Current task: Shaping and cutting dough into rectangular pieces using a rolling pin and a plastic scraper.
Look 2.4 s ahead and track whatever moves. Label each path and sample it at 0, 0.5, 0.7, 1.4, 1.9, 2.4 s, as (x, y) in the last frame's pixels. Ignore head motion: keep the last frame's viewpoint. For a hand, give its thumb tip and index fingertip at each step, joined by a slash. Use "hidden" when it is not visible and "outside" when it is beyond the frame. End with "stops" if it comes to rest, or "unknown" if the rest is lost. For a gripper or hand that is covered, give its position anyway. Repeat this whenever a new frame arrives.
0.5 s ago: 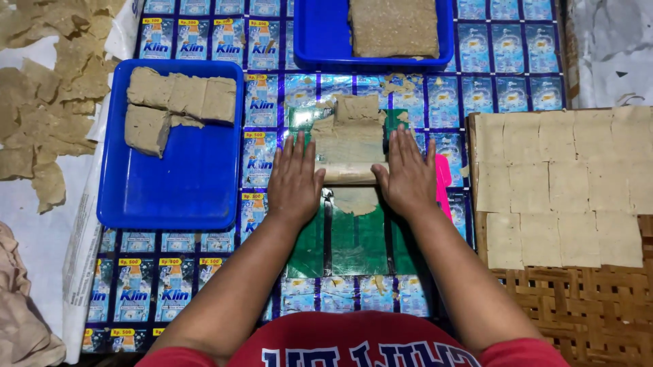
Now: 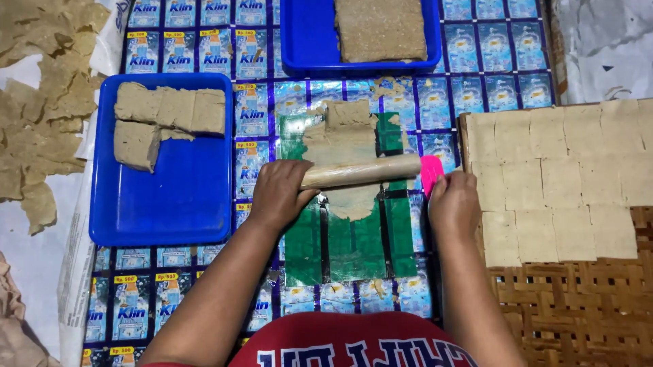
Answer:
wooden rolling pin: (359, 172) (278, 152) (280, 155) stops
pink plastic scraper: (434, 189) (431, 197) (406, 217) (383, 215) (383, 193) (350, 218)
left hand: (318, 197)/(312, 167) (289, 204)/(265, 183) (293, 209)/(266, 184) stops
right hand: (440, 177)/(448, 178) (426, 192)/(439, 187) (403, 209)/(416, 202) (380, 209)/(391, 206) (381, 183)/(391, 177) (348, 208)/(358, 205)

